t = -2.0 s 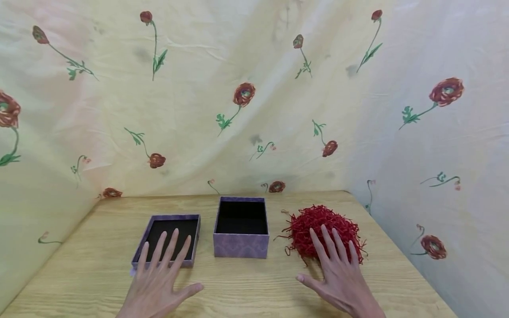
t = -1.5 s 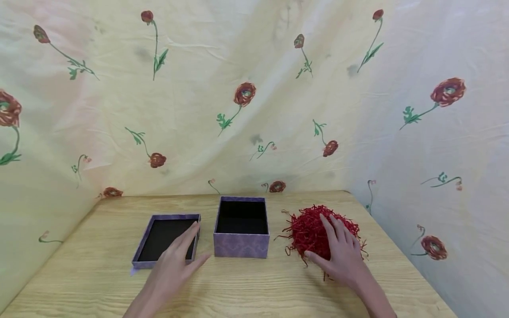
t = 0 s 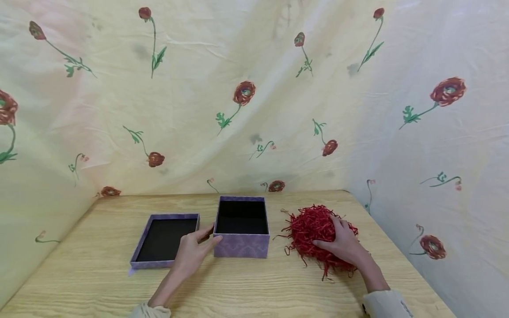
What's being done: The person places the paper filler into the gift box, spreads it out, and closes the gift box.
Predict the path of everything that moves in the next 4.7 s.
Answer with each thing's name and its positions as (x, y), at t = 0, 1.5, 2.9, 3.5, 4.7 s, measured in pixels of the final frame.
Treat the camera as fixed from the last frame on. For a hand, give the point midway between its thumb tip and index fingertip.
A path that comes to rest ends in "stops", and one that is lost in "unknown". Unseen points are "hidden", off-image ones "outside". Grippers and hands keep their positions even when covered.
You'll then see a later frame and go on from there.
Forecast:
red shredded paper filler: (320, 234) (316, 229) (300, 209) (275, 205) (244, 209)
right hand: (330, 229) (334, 223) (318, 200) (292, 198) (258, 197)

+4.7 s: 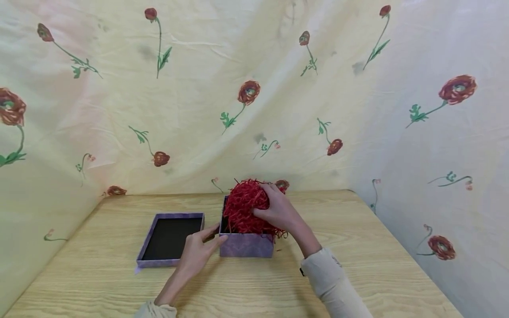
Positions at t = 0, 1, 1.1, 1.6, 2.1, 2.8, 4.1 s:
right hand: (263, 197) (251, 205) (249, 206) (245, 213) (244, 216) (271, 215) (254, 222)

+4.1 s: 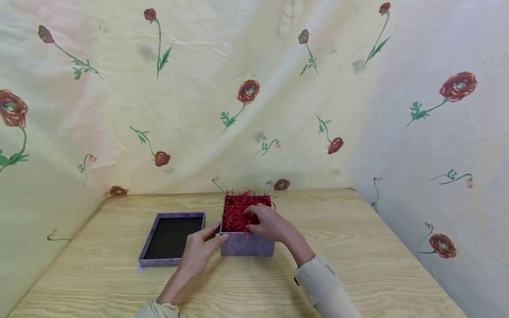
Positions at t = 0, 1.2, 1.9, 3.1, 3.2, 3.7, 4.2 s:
right hand: (254, 222) (252, 214) (278, 199) (254, 211) (253, 213) (253, 219) (253, 202)

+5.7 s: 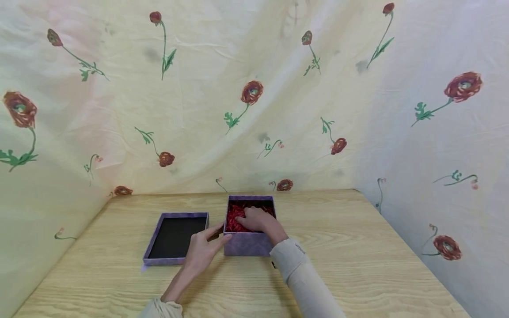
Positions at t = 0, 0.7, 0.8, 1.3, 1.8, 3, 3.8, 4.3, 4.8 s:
red shredded paper filler: (238, 217) (238, 215) (238, 216) (238, 217) (239, 217) (249, 221) stops
left hand: (236, 229) (237, 228) (237, 228) (236, 228) (236, 228) (230, 224) (179, 221) (166, 229) (160, 242)
right hand: (248, 217) (247, 212) (246, 216) (248, 222) (247, 217) (257, 202) (217, 218) (205, 235) (206, 242)

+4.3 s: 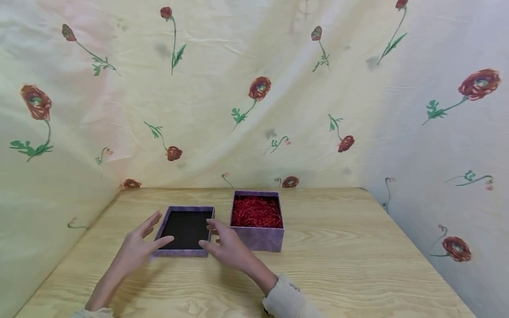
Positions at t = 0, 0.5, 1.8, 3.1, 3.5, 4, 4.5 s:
purple gift box lid with ribbon: (185, 231) (185, 231) (184, 231) (183, 214) (192, 203) (214, 196) (239, 182)
left hand: (173, 222) (167, 235) (168, 241) (162, 217) (172, 206) (197, 197) (217, 184)
right hand: (211, 230) (212, 236) (211, 237) (213, 218) (228, 205) (251, 199) (281, 187)

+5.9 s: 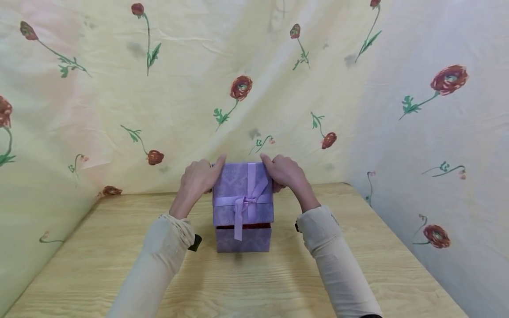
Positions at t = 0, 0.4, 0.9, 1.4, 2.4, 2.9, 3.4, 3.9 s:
purple gift box lid with ribbon: (243, 194) (242, 199) (243, 203) (243, 205) (243, 207) stops
left hand: (226, 168) (228, 177) (229, 182) (229, 176) (228, 191) (229, 194) stops
right hand: (275, 170) (272, 176) (272, 181) (272, 185) (270, 190) (269, 193) stops

